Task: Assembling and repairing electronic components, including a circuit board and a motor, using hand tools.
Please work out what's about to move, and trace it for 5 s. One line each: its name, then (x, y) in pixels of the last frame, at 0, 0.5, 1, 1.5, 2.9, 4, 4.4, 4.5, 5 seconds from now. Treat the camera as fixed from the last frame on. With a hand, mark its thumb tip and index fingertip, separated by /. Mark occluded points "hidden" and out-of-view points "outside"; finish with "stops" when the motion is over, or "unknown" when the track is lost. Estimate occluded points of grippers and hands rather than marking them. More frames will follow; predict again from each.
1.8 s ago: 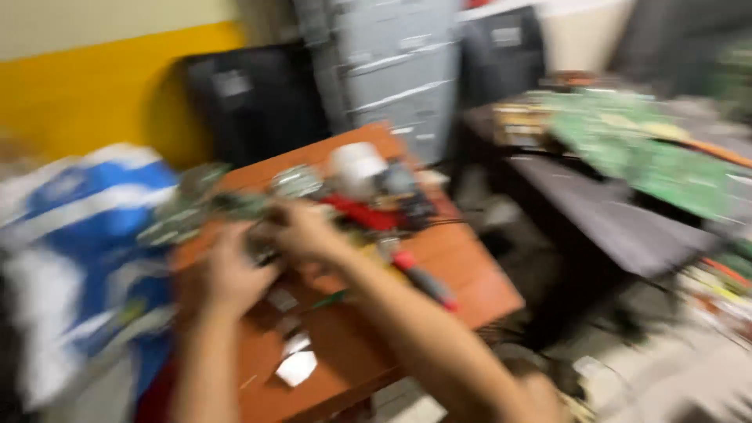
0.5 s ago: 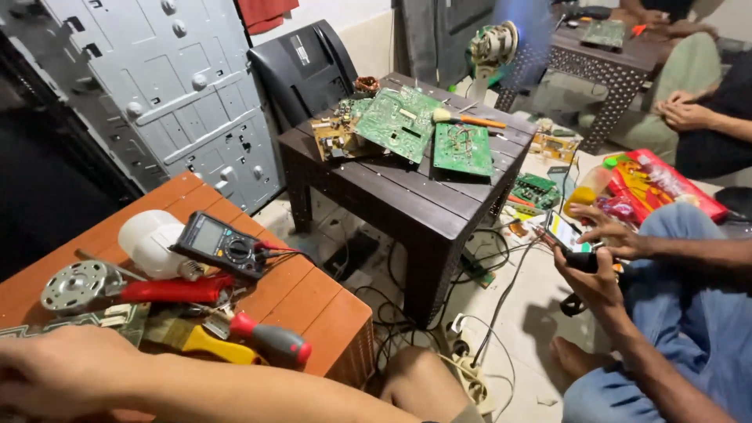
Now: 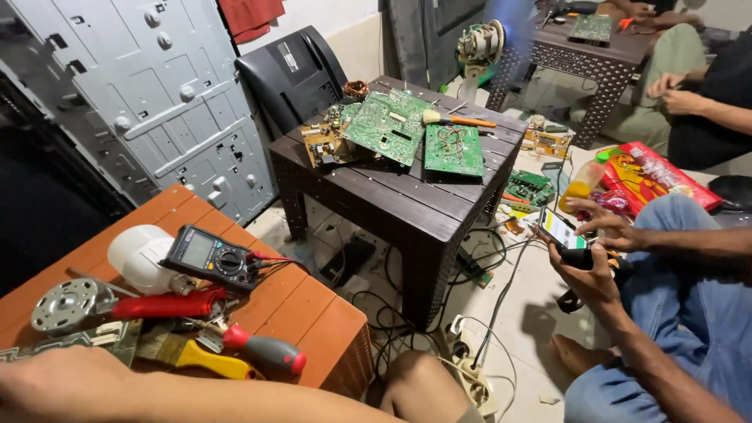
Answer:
silver electric motor with shaft and white wires: hidden hidden (30, 413) (14, 418) (52, 421) (55, 417) outside outside outside
right hand: (418, 297)/(389, 262) (598, 251)/(551, 242) (33, 408)/(42, 381) (24, 366)/(41, 353) (12, 389)/(35, 374) (4, 389)/(29, 374) (29, 402)/(58, 380) (9, 397)/(37, 375) (40, 407)/(61, 385)

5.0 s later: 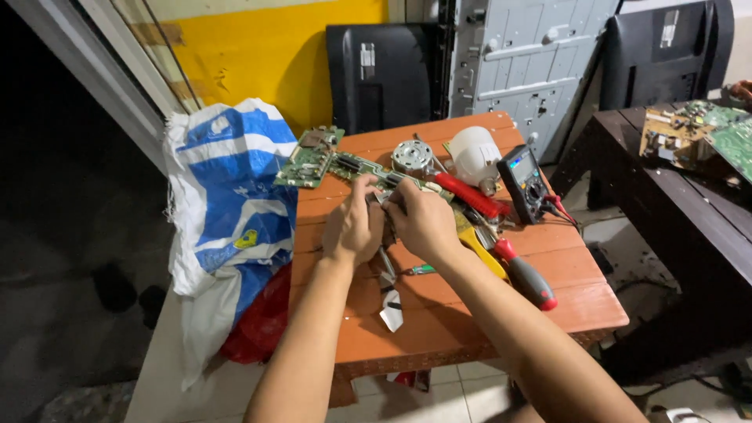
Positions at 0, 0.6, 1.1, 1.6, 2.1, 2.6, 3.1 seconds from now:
right hand: (387, 204)/(398, 200) (390, 203)/(401, 198) (397, 219)/(410, 213) (374, 185)/(384, 178) (405, 224)/(414, 217) (381, 181)/(387, 178) (398, 211)/(399, 202)

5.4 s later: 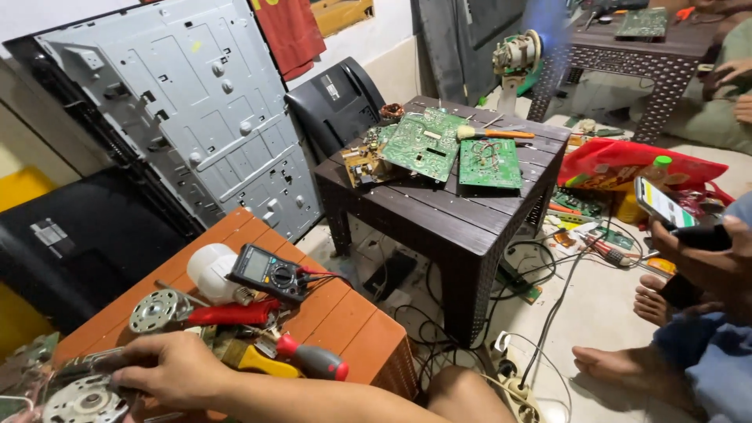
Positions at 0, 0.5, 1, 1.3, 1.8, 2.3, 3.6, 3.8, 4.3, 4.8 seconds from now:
silver electric motor with shaft and white wires: (85, 403) (94, 392) outside outside outside outside outside outside outside outside
red-handled pliers: (223, 315) (223, 315) (223, 315) (223, 315) (223, 315) (223, 315) (203, 322) (199, 324) (121, 371) (205, 361)
right hand: (117, 375)/(114, 363) (123, 368)/(125, 361) (112, 383)/(107, 370) (128, 375)/(121, 359) (117, 379)/(98, 375) (140, 406)/(136, 406) (226, 332)/(219, 306) (218, 334)/(220, 311) (109, 387)/(96, 358) (100, 402)/(97, 396)

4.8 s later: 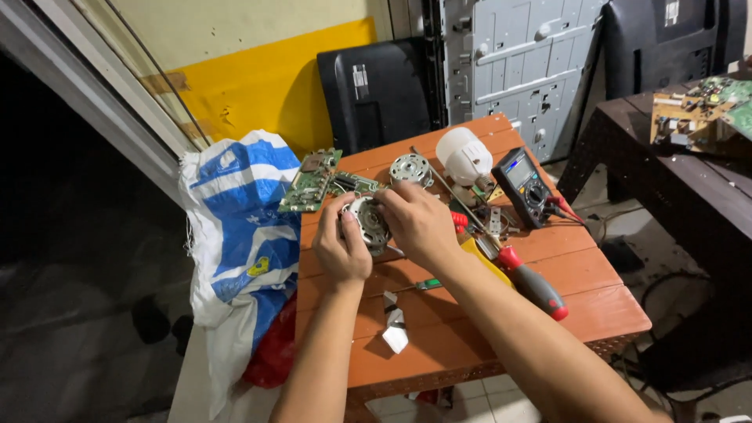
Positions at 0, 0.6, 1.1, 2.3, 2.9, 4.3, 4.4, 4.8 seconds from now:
silver electric motor with shaft and white wires: (367, 223) (366, 224) (366, 223) (367, 224) (364, 237) stops
left hand: (344, 212)/(353, 198) (344, 212)/(353, 199) (343, 211)/(352, 198) (342, 213)/(351, 199) (347, 203)/(366, 203) stops
right hand: (380, 206)/(380, 200) (381, 208)/(378, 200) (385, 209)/(384, 201) (383, 211)/(385, 204) (378, 212)/(374, 205) (381, 221)/(388, 218) stops

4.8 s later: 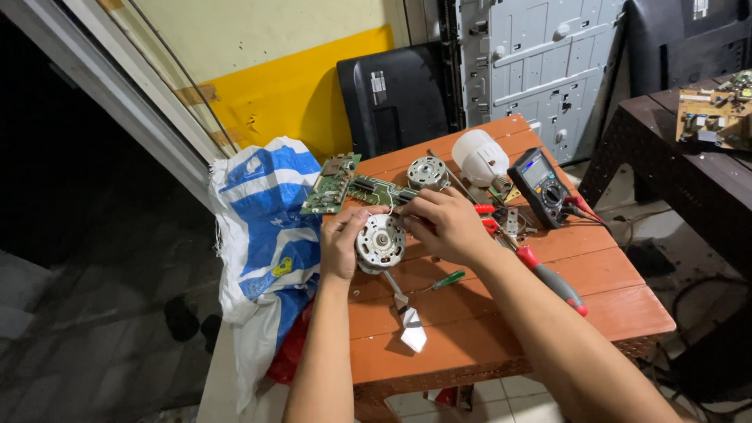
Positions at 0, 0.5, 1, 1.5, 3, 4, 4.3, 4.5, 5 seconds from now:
silver electric motor with shaft and white wires: (380, 242) (379, 242) (380, 240) (380, 241) (376, 246) (368, 235) stops
left hand: (369, 211)/(384, 212) (369, 212)/(384, 212) (371, 211)/(384, 212) (371, 211)/(385, 214) (369, 233)/(385, 214) (360, 223)/(371, 206) stops
right hand: (401, 221)/(407, 218) (405, 215)/(403, 213) (401, 221)/(404, 216) (405, 221)/(411, 222) (401, 229)/(400, 225) (388, 217)/(385, 211) (391, 218)/(389, 213) stops

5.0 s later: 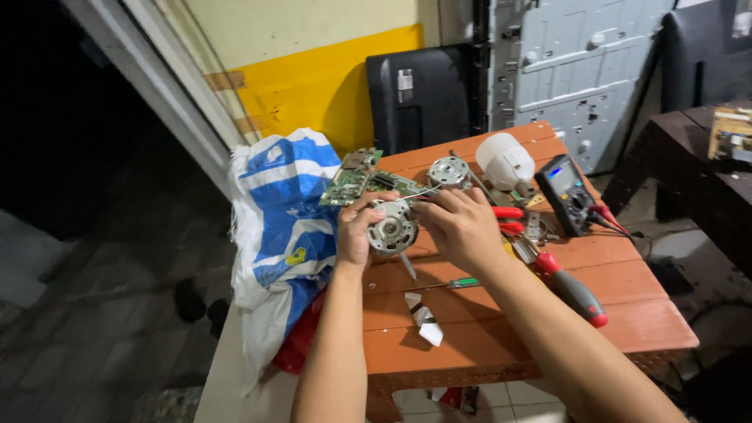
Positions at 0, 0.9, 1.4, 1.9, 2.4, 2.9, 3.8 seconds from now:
red-handled pliers: (503, 219) (501, 220) (499, 220) (493, 214) (489, 212) (511, 216) (519, 226)
left hand: (386, 214)/(397, 198) (380, 216)/(392, 199) (382, 214)/(381, 190) (386, 196)/(386, 196) (387, 199)/(389, 196) (405, 200)/(399, 198) (412, 199)/(402, 199)
right hand: (415, 213)/(414, 210) (415, 218)/(418, 216) (418, 217)/(416, 214) (423, 211)/(417, 206) (423, 216)/(418, 216) (427, 213)/(424, 209) (436, 207)/(428, 202)

